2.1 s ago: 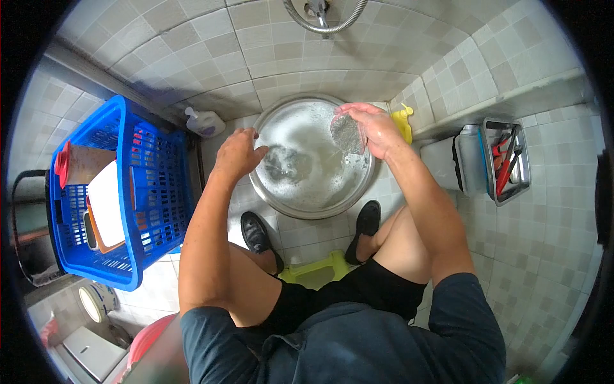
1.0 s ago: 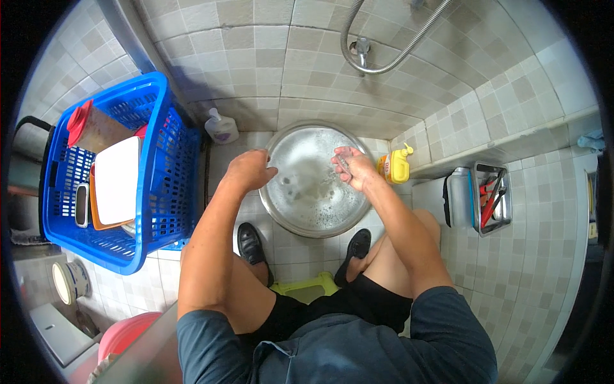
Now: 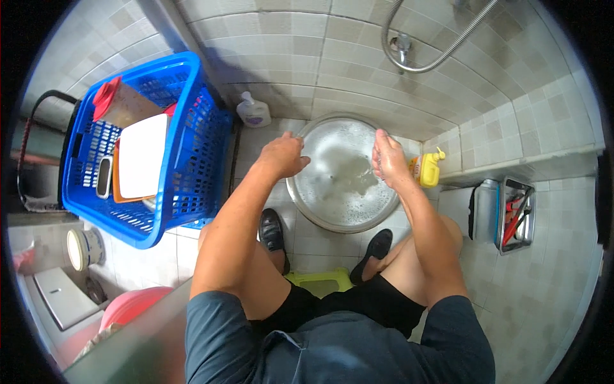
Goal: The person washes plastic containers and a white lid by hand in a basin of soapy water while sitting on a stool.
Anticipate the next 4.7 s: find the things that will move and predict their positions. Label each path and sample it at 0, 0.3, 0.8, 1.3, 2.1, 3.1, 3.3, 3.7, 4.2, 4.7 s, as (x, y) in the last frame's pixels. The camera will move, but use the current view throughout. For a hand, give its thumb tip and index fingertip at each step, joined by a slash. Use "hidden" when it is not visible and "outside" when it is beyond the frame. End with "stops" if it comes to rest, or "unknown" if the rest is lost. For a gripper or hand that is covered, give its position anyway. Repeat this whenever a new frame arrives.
grey mesh scouring pad: (377, 161) (368, 163) (372, 165) (373, 177) (369, 171) (382, 182) (387, 183) (392, 198) (396, 219) (394, 216)
white rectangular lid: (142, 156) (142, 156) (158, 151) (149, 151) (104, 122) (362, 159) (368, 156) (369, 175) (349, 189) (338, 180)
left hand: (306, 160)/(298, 147) (291, 132)/(285, 117) (137, 138)/(141, 139) (126, 177)/(125, 182) (65, 139)/(70, 140) (344, 195)/(350, 188) (341, 205)/(338, 190) (339, 198)/(349, 199) (328, 200)/(332, 197) (321, 199)/(318, 199)
right hand: (378, 131)/(374, 146) (370, 151)/(366, 145) (375, 154)/(367, 153) (373, 163)/(367, 159) (371, 159)/(363, 157) (380, 155)/(378, 159) (386, 158)/(384, 155) (388, 173)/(386, 174) (384, 199)/(384, 203) (384, 195)/(383, 201)

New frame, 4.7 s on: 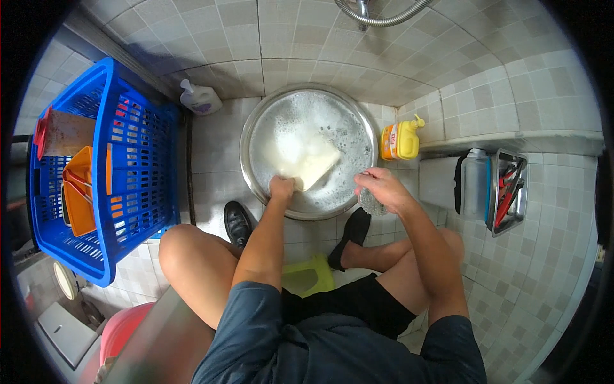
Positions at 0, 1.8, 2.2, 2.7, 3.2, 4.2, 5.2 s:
grey mesh scouring pad: (370, 201) (355, 183) (355, 181) (361, 180) (368, 178) (365, 184) (352, 187)
white rectangular lid: (307, 159) (322, 171) stops
red kitchen tongs: (78, 184) (79, 176) hidden hidden (28, 203) hidden hidden
orange plastic container: (80, 190) (80, 190) (80, 190) (80, 190) (80, 190) (80, 190) (49, 219)
left hand: (291, 182)/(287, 181) (68, 165)/(69, 174) unknown
right hand: (357, 177)/(356, 183) (339, 161)/(338, 168) (339, 157)/(337, 161) (346, 156)/(344, 162) (358, 162)/(356, 163) (352, 167)/(354, 170) (343, 167)/(344, 173)

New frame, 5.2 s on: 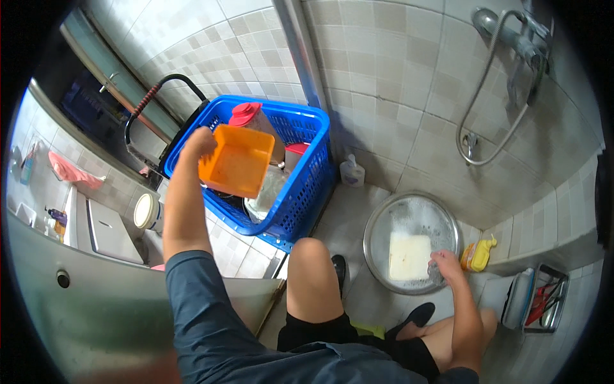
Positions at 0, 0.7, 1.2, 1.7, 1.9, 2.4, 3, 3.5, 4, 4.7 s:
grey mesh scouring pad: (436, 272) (449, 269) (452, 279) (452, 281) (452, 282) (452, 283) (435, 284) (420, 287) (399, 279) (422, 275)
white rectangular lid: (410, 256) (410, 256) (414, 257) (419, 259) (407, 246) (415, 228) (403, 216) (403, 216) (403, 216) hidden
orange plastic container: (236, 161) (409, 209) (428, 254) (461, 248) (450, 241) (450, 253) (426, 252) (417, 249) (409, 246) (414, 242)
left hand: (216, 142)/(215, 143) (376, 189)/(376, 192) (407, 251)/(407, 254) (397, 263)/(397, 266) (384, 250)/(385, 252) (396, 247)/(396, 244) (402, 257)/(404, 260) (398, 256)/(399, 250) (395, 258)/(389, 234) (400, 259)/(400, 251)
right hand: (435, 255)/(434, 260) (454, 236)/(444, 248) (447, 250)/(444, 255) (461, 256)/(473, 252) (454, 249)/(467, 247) (448, 262)/(465, 258) (433, 265)/(431, 267) (423, 268)/(421, 269) (403, 262)/(403, 265) (428, 263)/(433, 264)

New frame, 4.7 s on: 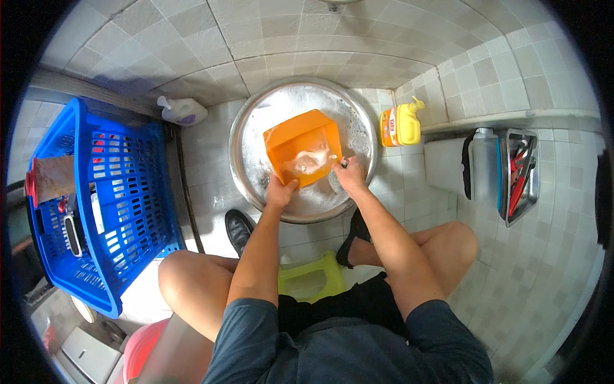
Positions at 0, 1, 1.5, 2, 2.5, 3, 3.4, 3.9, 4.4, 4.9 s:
grey mesh scouring pad: (337, 180) (326, 195) (360, 192) (325, 155) (302, 175) (322, 184) (307, 192) (314, 180) (292, 166) (314, 164)
orange plastic container: (303, 148) (307, 147) (314, 164) (318, 167) (325, 161) (314, 156) (311, 155) (312, 154) (315, 158) (307, 163)
left hand: (298, 180)/(293, 168) (301, 156)/(272, 137) (284, 155)/(290, 164) (292, 174)/(292, 164) (289, 164)/(295, 166) (285, 160)/(284, 156) (282, 159)/(281, 156) (288, 167)/(286, 156) (287, 171)/(284, 160) (278, 172)/(274, 162)
right hand: (335, 164)/(343, 162) (314, 184)/(312, 189) (339, 176)/(346, 181) (321, 154)/(325, 151) (298, 159)/(292, 161) (324, 198)/(314, 192) (314, 195)/(299, 184) (323, 183)/(315, 178) (294, 175)/(289, 168) (315, 173)/(312, 156)

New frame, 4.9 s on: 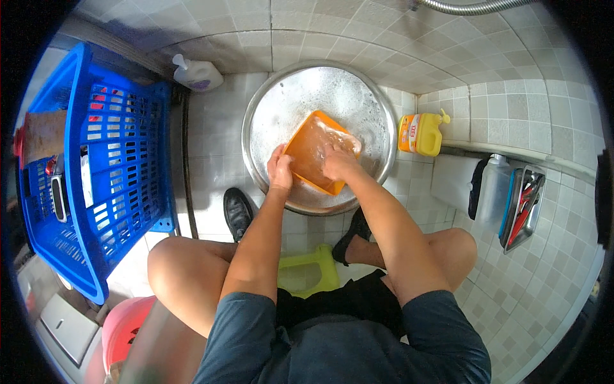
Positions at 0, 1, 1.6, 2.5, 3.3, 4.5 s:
grey mesh scouring pad: (326, 154) (315, 182) (336, 168) (305, 176) (323, 140) (333, 173)
left hand: (289, 156)/(285, 143) (299, 138)/(276, 126) (293, 142)/(282, 128) (293, 150)/(285, 134) (305, 160)/(295, 141) (293, 143)/(283, 128)
right hand: (327, 162)/(326, 144) (311, 188)/(312, 186) (340, 182)/(333, 176) (300, 182)/(302, 179) (317, 152)/(318, 135) (328, 182)/(323, 170)

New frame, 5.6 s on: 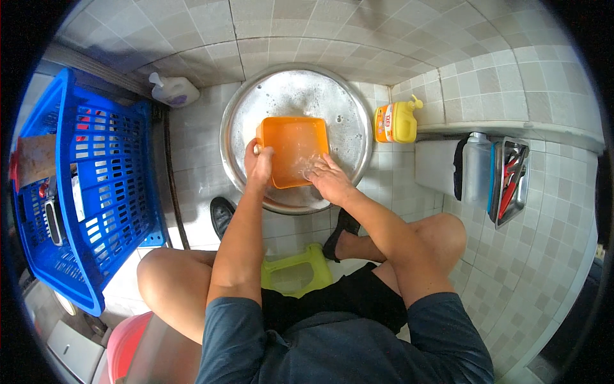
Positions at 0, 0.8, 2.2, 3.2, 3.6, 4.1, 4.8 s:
grey mesh scouring pad: (311, 169) (291, 175) (272, 184) (303, 153) (293, 172) (283, 176) (270, 155)
left hand: (269, 149)/(255, 140) (262, 150)/(258, 148) (253, 153)/(243, 143) (269, 162)/(249, 142) (268, 159)/(250, 141) (261, 157)/(244, 137) (258, 153)/(246, 136)
right hand: (315, 178)/(305, 168) (286, 194)/(290, 175) (268, 178)/(272, 185) (292, 165)/(299, 157) (285, 173)/(292, 178) (288, 191)/(284, 181) (272, 169)/(265, 160)

